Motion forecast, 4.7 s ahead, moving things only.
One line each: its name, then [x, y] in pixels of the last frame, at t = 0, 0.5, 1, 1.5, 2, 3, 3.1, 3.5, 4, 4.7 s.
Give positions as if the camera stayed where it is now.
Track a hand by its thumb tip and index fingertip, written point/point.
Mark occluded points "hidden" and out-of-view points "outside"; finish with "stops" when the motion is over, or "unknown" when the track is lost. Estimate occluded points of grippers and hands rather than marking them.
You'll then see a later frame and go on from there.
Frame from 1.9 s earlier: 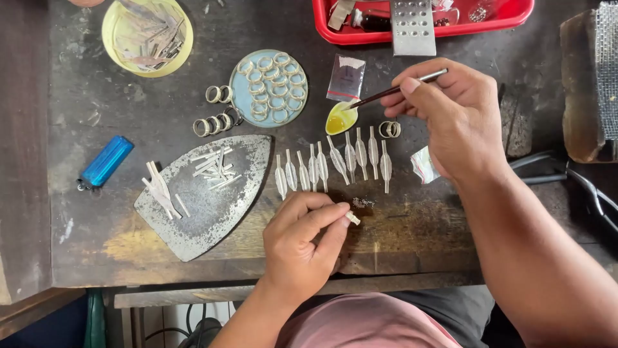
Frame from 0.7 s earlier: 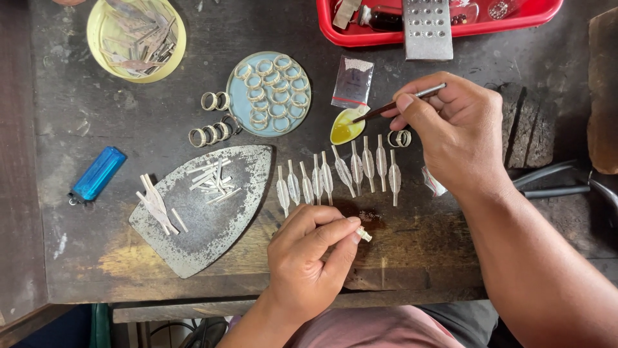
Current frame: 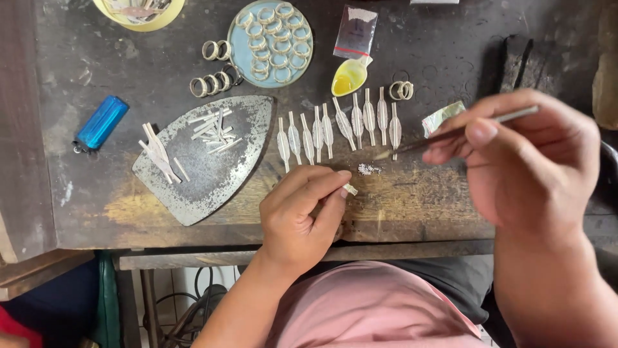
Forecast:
thin brown paintbrush: [454, 132] [428, 184] [417, 187] [417, 186] [459, 88] [401, 53] [402, 51] [454, 104] [403, 215] [393, 215]
silver ring: [350, 189] [359, 196] [359, 197] [357, 197] [352, 193] [350, 177] [348, 176] [343, 172] [348, 176] [347, 176]
left hand: [340, 185]/[347, 178] [352, 198]/[356, 198] [349, 198]/[355, 197] [349, 199]/[355, 197] [348, 196]/[349, 195] [345, 182]/[346, 174] [345, 180]/[343, 172] [341, 176]/[342, 179] [348, 183]/[348, 181] [342, 181]/[347, 179]
right hand: [475, 129]/[457, 123] [446, 180]/[434, 179] [434, 183]/[423, 177] [436, 184]/[424, 178] [468, 79]/[460, 79] [405, 47]/[401, 46] [409, 44]/[405, 44] [462, 101]/[454, 96] [412, 229]/[413, 217] [401, 227]/[402, 214]

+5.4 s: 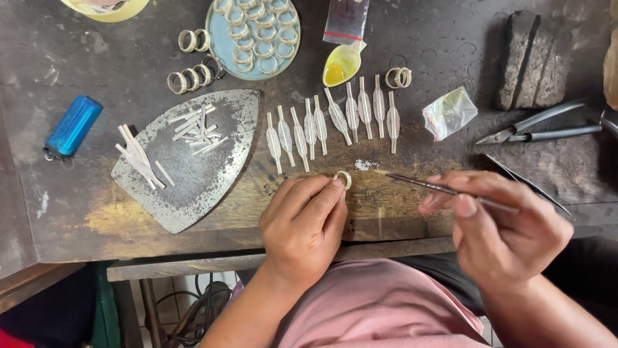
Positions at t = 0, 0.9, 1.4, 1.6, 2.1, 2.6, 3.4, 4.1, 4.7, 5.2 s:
thin brown paintbrush: [444, 189] [421, 162] [421, 163] [426, 163] [423, 178] stops
right hand: [462, 197]/[462, 190] [431, 161]/[428, 154] [430, 162]/[427, 155] [436, 164]/[431, 154] [442, 188]/[431, 166] [436, 190]/[426, 168] stops

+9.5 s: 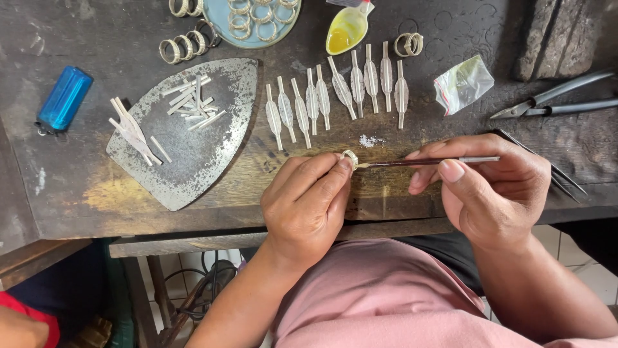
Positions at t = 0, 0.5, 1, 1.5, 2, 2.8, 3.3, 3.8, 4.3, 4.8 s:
thin brown paintbrush: [428, 161] [430, 161] [428, 162] [440, 162] [441, 140] [444, 139] [428, 161] stops
right hand: [444, 166]/[434, 153] [448, 166]/[438, 153] [446, 168]/[436, 154] [457, 167]/[447, 154] [456, 141]/[450, 133] [457, 141]/[453, 130] [450, 169]/[438, 148] [445, 171]/[434, 148] [450, 168]/[437, 152] [443, 164]/[433, 154]

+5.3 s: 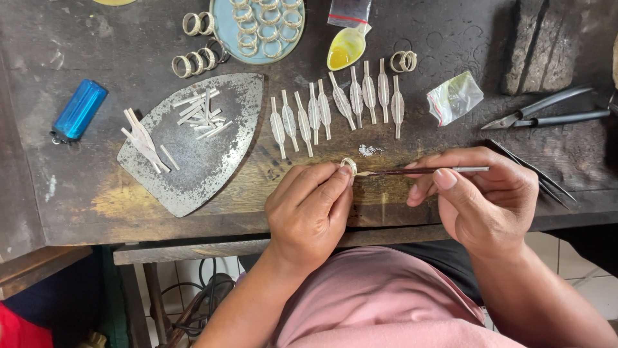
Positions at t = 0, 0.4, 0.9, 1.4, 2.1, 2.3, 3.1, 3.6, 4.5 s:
thin brown paintbrush: [422, 171] [423, 172] [436, 170] [440, 168] [438, 165] [437, 166] outside [402, 4] [405, 0]
silver ring: [348, 167] [347, 168] [350, 168] [344, 172] [344, 176] [345, 177] [348, 165] [348, 154] [344, 155]
left hand: [349, 169]/[348, 175] [350, 169]/[349, 175] [351, 171]/[350, 177] [348, 178]/[346, 182] [346, 183]/[345, 180] [345, 183]/[347, 182] [350, 171]/[346, 167] [348, 156]/[345, 149] [346, 160]/[340, 151]
right hand: [438, 175]/[429, 163] [442, 175]/[432, 163] [458, 171]/[443, 162] [466, 169]/[447, 163] [464, 164]/[451, 163] [465, 164]/[452, 163] outside outside outside

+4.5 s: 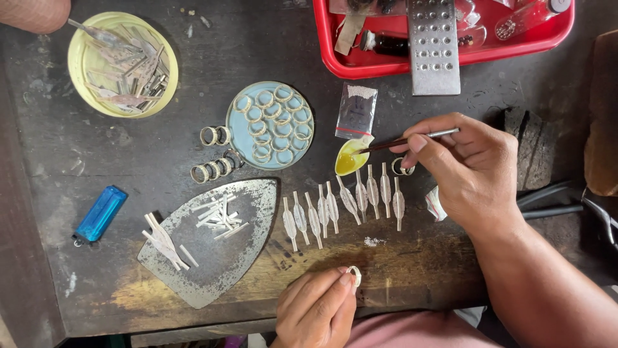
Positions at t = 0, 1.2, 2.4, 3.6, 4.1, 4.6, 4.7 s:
thin brown paintbrush: [405, 141] [465, 251] [423, 294] [406, 161] [402, 160] [420, 170] [435, 191]
silver ring: [353, 276] [357, 301] [363, 299] [360, 300] [359, 298] stops
left hand: [354, 277]/[351, 276] [352, 300]/[356, 294] [353, 298]/[354, 310] [356, 299]/[353, 300] [354, 297]/[352, 299] [351, 293]/[351, 301] [351, 293]/[352, 302]
right hand: [412, 136]/[405, 137] [485, 252]/[474, 242] [438, 304]/[429, 285] [414, 157]/[408, 156] [407, 155]/[404, 160] [425, 163]/[421, 166] [446, 184]/[440, 180]

